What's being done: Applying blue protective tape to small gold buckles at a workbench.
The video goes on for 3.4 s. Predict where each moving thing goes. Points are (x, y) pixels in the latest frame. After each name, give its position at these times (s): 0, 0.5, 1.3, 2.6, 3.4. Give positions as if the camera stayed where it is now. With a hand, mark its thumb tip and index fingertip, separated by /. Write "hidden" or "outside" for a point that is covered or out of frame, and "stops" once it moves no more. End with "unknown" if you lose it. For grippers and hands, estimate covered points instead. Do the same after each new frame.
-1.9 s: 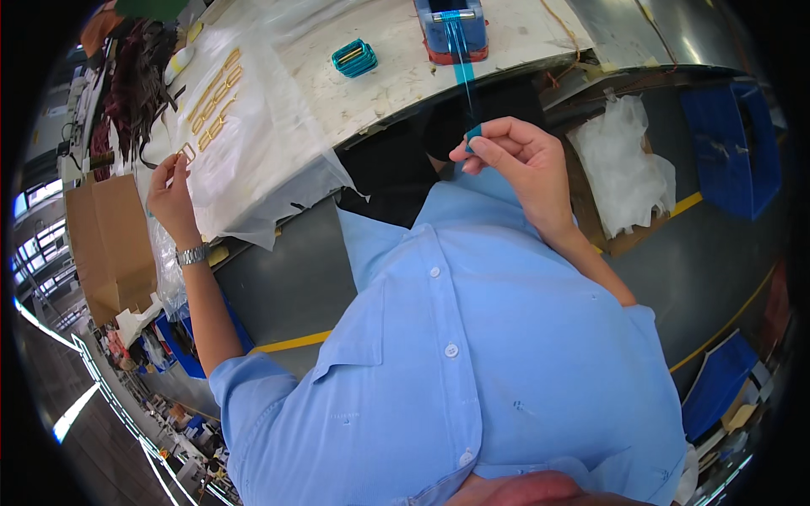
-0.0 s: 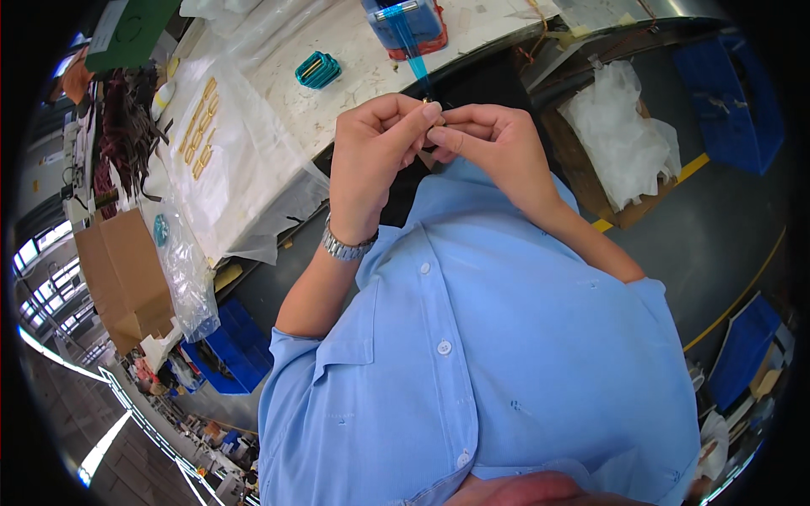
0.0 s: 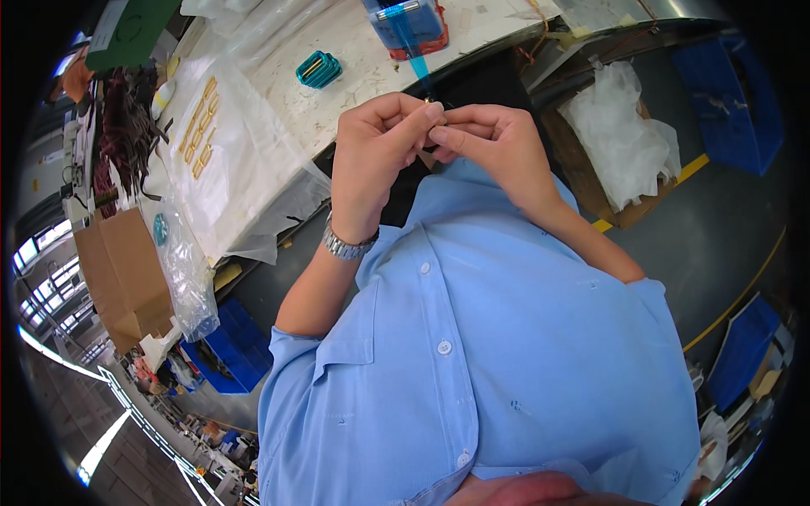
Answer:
small gold buckle: (430, 111) (444, 114) (441, 104) (424, 66) (412, 55)
strip of blue tape: (420, 70) (426, 69) (430, 62) (417, 43) (407, 36)
left hand: (434, 106)/(437, 123) (434, 114)/(444, 109) (429, 104)/(447, 109) (416, 67)/(422, 82) (411, 46)/(409, 69)
right hand: (440, 134)/(433, 123) (456, 131)/(439, 128) (440, 118)/(439, 85) (437, 89)/(421, 84) (408, 80)/(397, 44)

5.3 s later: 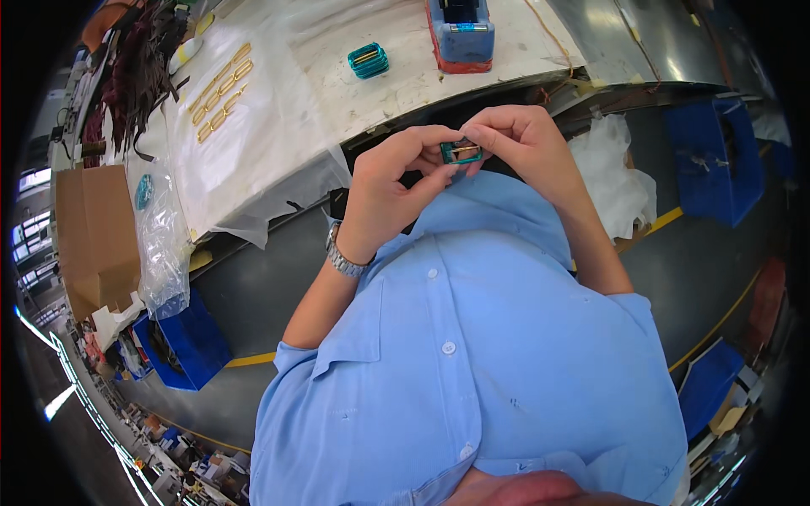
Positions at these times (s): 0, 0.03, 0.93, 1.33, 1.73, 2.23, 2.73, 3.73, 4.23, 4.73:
small gold buckle: (462, 152) (461, 152) (362, 58) stops
small gold buckle: (234, 101) (234, 101) (234, 101) (234, 101) (234, 101) (233, 102) (233, 102) (460, 143) (463, 143) (465, 137)
strip of blue tape: hidden hidden hidden (454, 31) (472, 90) (477, 92) (469, 89) stops
left hand: (448, 168)/(452, 131) (446, 167)/(451, 131) (360, 70)/(352, 49) (435, 29)/(443, 16) outside (255, 45)/(254, 40) (226, 114)/(230, 101) (457, 131)/(456, 144) (467, 128)/(464, 139) (468, 129)/(465, 139)
right hand: (466, 131)/(456, 143) (465, 132)/(456, 142) (523, 32)/(508, 30) (459, 25)/(463, 34) (477, 137)/(474, 145) (485, 151)/(483, 161) (475, 150)/(469, 156) (475, 159)/(460, 150) (474, 160)/(459, 145) (469, 150)/(458, 143)

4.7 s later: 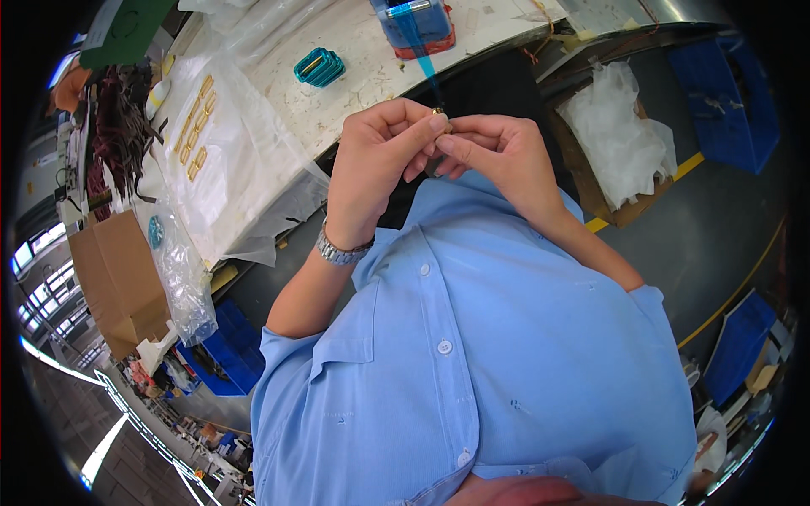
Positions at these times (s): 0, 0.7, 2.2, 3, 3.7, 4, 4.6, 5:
small gold buckle: (440, 124) (464, 123) (444, 103) (436, 90) (425, 71) (420, 69) (416, 53) (412, 42)
strip of blue tape: (429, 71) (437, 68) (434, 61) (428, 59) (415, 43) (409, 39) (406, 32) (404, 30)
left hand: (439, 117)/(440, 127) (442, 117)/(461, 113) (435, 112)/(443, 104) (442, 120)/(435, 104) (424, 69)/(431, 90) (416, 66)/(422, 90) (407, 44)/(401, 78) (394, 69)/(390, 43)
right hand: (445, 140)/(435, 131) (487, 126)/(458, 141) (442, 120)/(434, 89) (438, 102)/(426, 95) (442, 103)/(425, 100) (436, 102)/(422, 94) (415, 86)/(403, 47) (410, 70)/(403, 50)

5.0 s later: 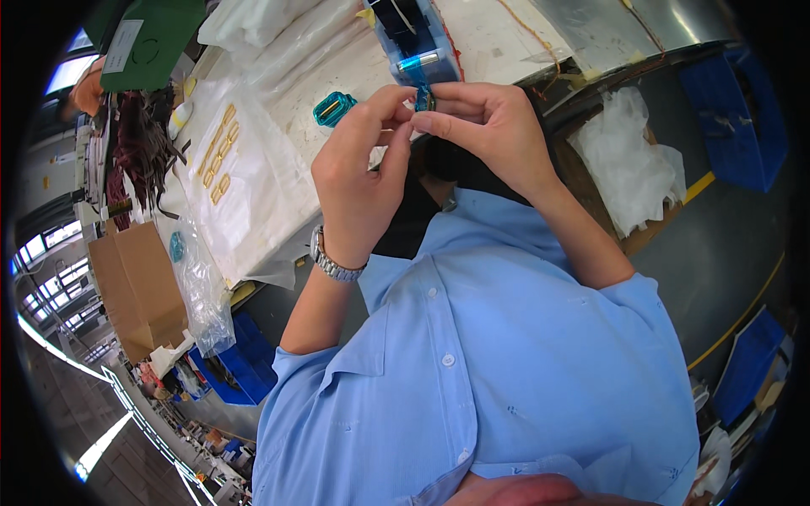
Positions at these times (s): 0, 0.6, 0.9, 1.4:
left hand: (409, 118)/(405, 93) (418, 126)/(417, 91) (424, 130)/(420, 92) (420, 115)/(415, 79)
right hand: (423, 120)/(418, 97) (416, 114)/(409, 99) (419, 119)/(411, 100) (420, 99)/(411, 89)

